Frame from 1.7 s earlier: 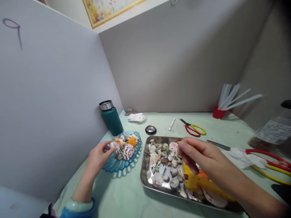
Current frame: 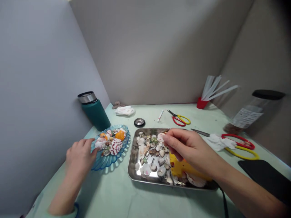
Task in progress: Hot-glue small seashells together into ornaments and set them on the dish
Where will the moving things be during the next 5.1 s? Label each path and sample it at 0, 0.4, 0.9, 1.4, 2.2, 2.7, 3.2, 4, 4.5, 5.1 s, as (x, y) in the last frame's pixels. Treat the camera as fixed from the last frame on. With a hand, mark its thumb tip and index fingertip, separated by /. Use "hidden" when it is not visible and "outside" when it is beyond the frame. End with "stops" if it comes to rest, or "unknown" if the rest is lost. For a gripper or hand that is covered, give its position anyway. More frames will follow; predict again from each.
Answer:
left hand: (98, 145)/(95, 141) (139, 156)/(142, 159) (145, 149)/(143, 149) (144, 152)/(144, 149) (148, 161)/(143, 163) unknown
right hand: (164, 136)/(171, 149) (165, 136)/(171, 148) (166, 134)/(170, 146) (167, 136)/(171, 147) (167, 136)/(172, 146) (167, 136)/(171, 146) (168, 137)/(172, 145) stops

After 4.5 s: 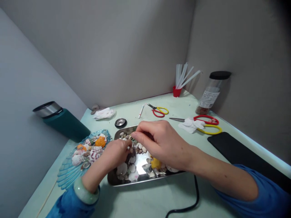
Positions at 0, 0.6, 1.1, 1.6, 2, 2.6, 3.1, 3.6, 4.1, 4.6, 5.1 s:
yellow hot glue gun: (156, 163) (156, 163) (156, 163) (156, 163) (154, 157) (166, 138) (163, 142) (152, 121) (149, 122) (158, 116) (169, 111)
small round white seashell: hidden hidden (123, 142) (129, 142) (124, 142) (125, 143) (125, 141) (133, 147) (135, 149) (137, 148) hidden
left hand: (129, 149)/(131, 148) (128, 139)/(130, 140) (123, 145)/(125, 143) (131, 148)/(133, 139) (126, 144)/(126, 138) (128, 147)/(129, 137) (124, 143)/(129, 135) (134, 149)/(137, 141) (136, 151)/(140, 145) (138, 151)/(141, 145) (150, 142)/(157, 141)
right hand: (135, 134)/(142, 142) (136, 134)/(141, 142) (136, 133)/(142, 141) (139, 136)/(142, 143) (163, 156)/(164, 152) (164, 148)/(165, 145) (159, 151)/(159, 145) (150, 129)/(151, 128) (148, 131)/(150, 131) (154, 125)/(153, 124) (161, 119)/(160, 118)

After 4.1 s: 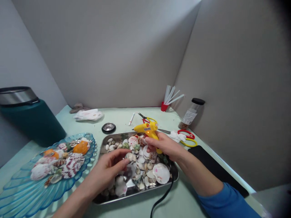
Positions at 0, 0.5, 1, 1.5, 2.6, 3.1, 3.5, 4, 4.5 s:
yellow hot glue gun: (150, 130) (158, 125) (166, 122) (166, 123) stops
left hand: (131, 159)/(133, 152) (132, 159)/(134, 153) (142, 151)/(147, 150) (145, 151)/(147, 152) (148, 153)/(149, 155) (145, 147)/(146, 149) (117, 164)/(119, 172) (133, 153)/(135, 155) (133, 160)/(139, 158)
right hand: (146, 138)/(146, 139) (152, 133)/(149, 132) (158, 128)/(156, 127) stops

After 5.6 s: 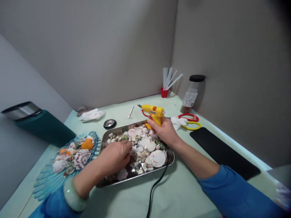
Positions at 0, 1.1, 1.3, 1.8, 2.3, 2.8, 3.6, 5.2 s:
left hand: (127, 152)/(128, 154) (131, 156)/(130, 158) (125, 155)/(127, 159) (133, 161)/(134, 164) (139, 167)/(142, 169) (122, 158)/(124, 161) (139, 137)/(146, 134) (112, 168)/(107, 178)

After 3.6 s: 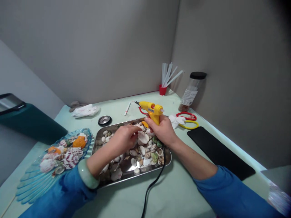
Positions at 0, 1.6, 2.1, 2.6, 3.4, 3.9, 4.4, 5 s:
left hand: (135, 135)/(143, 132) (105, 168)/(99, 179) unknown

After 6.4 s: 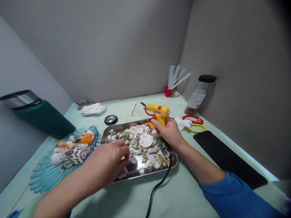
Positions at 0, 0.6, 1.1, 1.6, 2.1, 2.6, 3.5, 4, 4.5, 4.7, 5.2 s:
left hand: (125, 158)/(124, 163) (151, 140)/(153, 142) (123, 151)/(123, 153) (128, 143)/(129, 144) (123, 141)/(123, 140) (124, 137)/(128, 138) (129, 144)/(132, 141) (119, 142)/(122, 143) (128, 138)/(129, 139) (126, 135)/(127, 138) (122, 137)/(127, 137)

